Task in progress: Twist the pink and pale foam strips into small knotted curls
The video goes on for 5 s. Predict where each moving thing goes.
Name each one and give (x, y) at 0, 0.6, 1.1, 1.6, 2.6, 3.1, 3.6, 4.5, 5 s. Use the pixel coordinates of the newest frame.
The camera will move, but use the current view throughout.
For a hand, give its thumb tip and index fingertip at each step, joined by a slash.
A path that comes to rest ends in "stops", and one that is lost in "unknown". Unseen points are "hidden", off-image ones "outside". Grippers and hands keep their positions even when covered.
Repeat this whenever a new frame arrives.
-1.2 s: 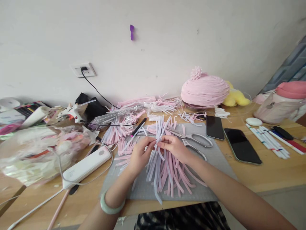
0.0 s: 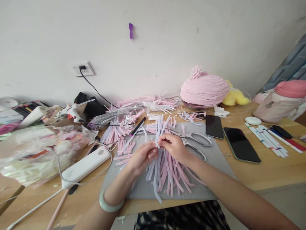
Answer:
left hand: (158, 144)/(157, 150) (155, 147)/(157, 145) (157, 143)/(157, 149) (155, 146)/(158, 146) (154, 144)/(156, 146) (153, 148)/(157, 144) (155, 141)/(155, 147) (161, 149)/(160, 151) (157, 142)/(155, 150)
right hand: (157, 142)/(158, 145) (158, 140)/(159, 143) (157, 142)/(159, 145) (156, 144)/(159, 148) (157, 141)/(158, 145) (159, 143)/(158, 144) (159, 143)/(157, 144) (160, 144)/(160, 145) (161, 139)/(159, 138)

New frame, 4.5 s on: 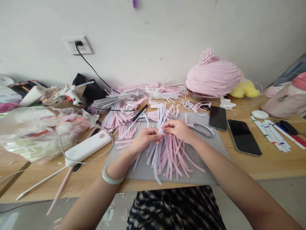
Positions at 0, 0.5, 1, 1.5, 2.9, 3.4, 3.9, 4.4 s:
left hand: (163, 136)/(161, 138) (160, 129)/(157, 137) (159, 128)/(159, 134) (159, 133)/(160, 135) (159, 128)/(158, 130) (162, 134)/(160, 133) (162, 133)/(159, 131) (158, 130)/(156, 136)
right hand: (162, 131)/(162, 132) (163, 126)/(162, 126) (162, 128)/(159, 130) (161, 129)/(164, 133) (160, 133)/(157, 134) (162, 134)/(160, 137) (161, 131)/(163, 135) (161, 127)/(161, 130)

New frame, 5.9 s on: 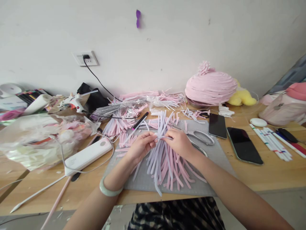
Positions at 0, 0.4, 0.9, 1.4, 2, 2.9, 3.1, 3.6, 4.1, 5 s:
left hand: (157, 136)/(155, 138) (155, 135)/(155, 135) (157, 136)/(157, 136) (158, 137)/(162, 135) (160, 140)/(156, 135) (160, 136)/(156, 133) (158, 134)/(156, 133) (160, 135)/(159, 141) (160, 138)/(158, 145) (161, 137)/(159, 141)
right hand: (160, 140)/(166, 142) (160, 137)/(157, 139) (162, 135)/(163, 132) (164, 134)/(162, 134) (164, 136)/(159, 135) (161, 133)/(162, 134) (160, 137)/(161, 137) (159, 138)/(161, 142) (161, 143)/(163, 144) (162, 134)/(163, 138)

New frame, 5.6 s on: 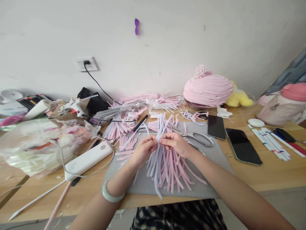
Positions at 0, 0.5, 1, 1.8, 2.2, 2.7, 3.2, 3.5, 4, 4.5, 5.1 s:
pale foam strip curl: (159, 139) (160, 137) (158, 138) (161, 139) (162, 139) (163, 134) (182, 107) (187, 103) hidden hidden hidden
left hand: (159, 140)/(156, 144) (160, 139)/(158, 148) (156, 137)/(158, 145) (162, 141)/(161, 138) (161, 140)/(161, 138) (160, 143)/(162, 133) (159, 140)/(159, 136) (159, 140)/(159, 139) (155, 140)/(156, 136) (153, 138)/(153, 141) (151, 135)/(151, 132)
right hand: (159, 140)/(162, 145) (161, 140)/(162, 139) (161, 137)/(162, 137) (163, 138)/(156, 140) (162, 137)/(157, 140) (165, 136)/(161, 137) (182, 110)/(176, 110) (189, 106)/(183, 107) (189, 110)/(185, 111) (161, 132)/(153, 129) (185, 110)/(181, 109)

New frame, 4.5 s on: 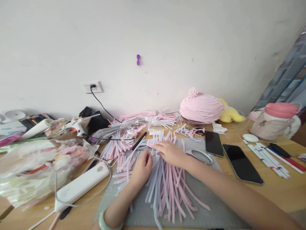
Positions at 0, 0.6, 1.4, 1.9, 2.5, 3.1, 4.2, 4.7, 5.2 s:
short pale foam strip: (149, 149) (147, 152) (159, 155) (158, 156) (157, 157) (152, 157) (153, 158) (156, 156) (155, 156)
left hand: (152, 157)/(152, 161) (150, 154)/(150, 150) (156, 156)/(160, 161) (157, 155)/(160, 161) (161, 161)/(160, 160) (153, 156)/(151, 157) (154, 156)/(154, 161) (157, 158)/(156, 159) (157, 157)/(156, 158)
right hand: (160, 151)/(152, 147) (182, 126)/(178, 126) (167, 148)/(160, 149) (162, 155)/(155, 155) (161, 155)/(156, 155) (155, 161)/(154, 165) (156, 162)/(157, 170) (160, 155)/(159, 159) (158, 157)/(158, 159)

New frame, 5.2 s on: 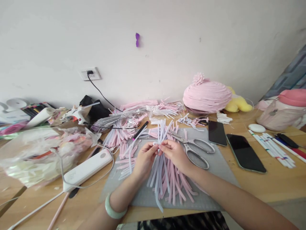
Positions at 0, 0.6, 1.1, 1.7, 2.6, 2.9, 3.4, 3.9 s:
short pale foam strip: (157, 144) (160, 147) (163, 149) (159, 146) (159, 146) (159, 144) (158, 146) (160, 147)
left hand: (158, 145)/(158, 146) (160, 146)/(158, 152) (164, 151)/(160, 158) (163, 148)/(162, 151) (164, 149)/(163, 152) (160, 147)/(161, 147) stops
right hand: (159, 145)/(160, 147) (164, 150)/(163, 152) (167, 151)/(165, 152) (163, 145)/(162, 147) (162, 145)/(161, 148) (163, 147)/(158, 144) (160, 147)/(160, 147) (162, 148)/(163, 152)

